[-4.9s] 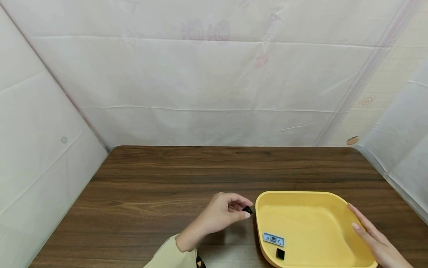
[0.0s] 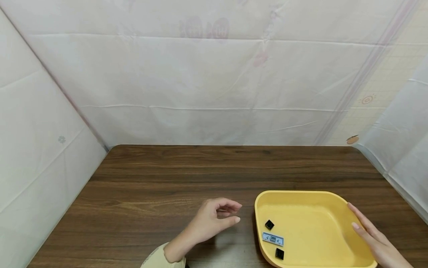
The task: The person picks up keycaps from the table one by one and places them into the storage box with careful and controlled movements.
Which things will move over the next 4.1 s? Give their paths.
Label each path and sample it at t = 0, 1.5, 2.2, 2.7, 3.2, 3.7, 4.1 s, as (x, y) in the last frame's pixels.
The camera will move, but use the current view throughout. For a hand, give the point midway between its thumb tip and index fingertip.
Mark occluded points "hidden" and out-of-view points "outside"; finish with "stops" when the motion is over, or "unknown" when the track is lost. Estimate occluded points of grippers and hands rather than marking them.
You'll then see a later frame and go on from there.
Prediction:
left hand: (236, 215) (199, 217) (190, 222) (188, 231) (189, 240) stops

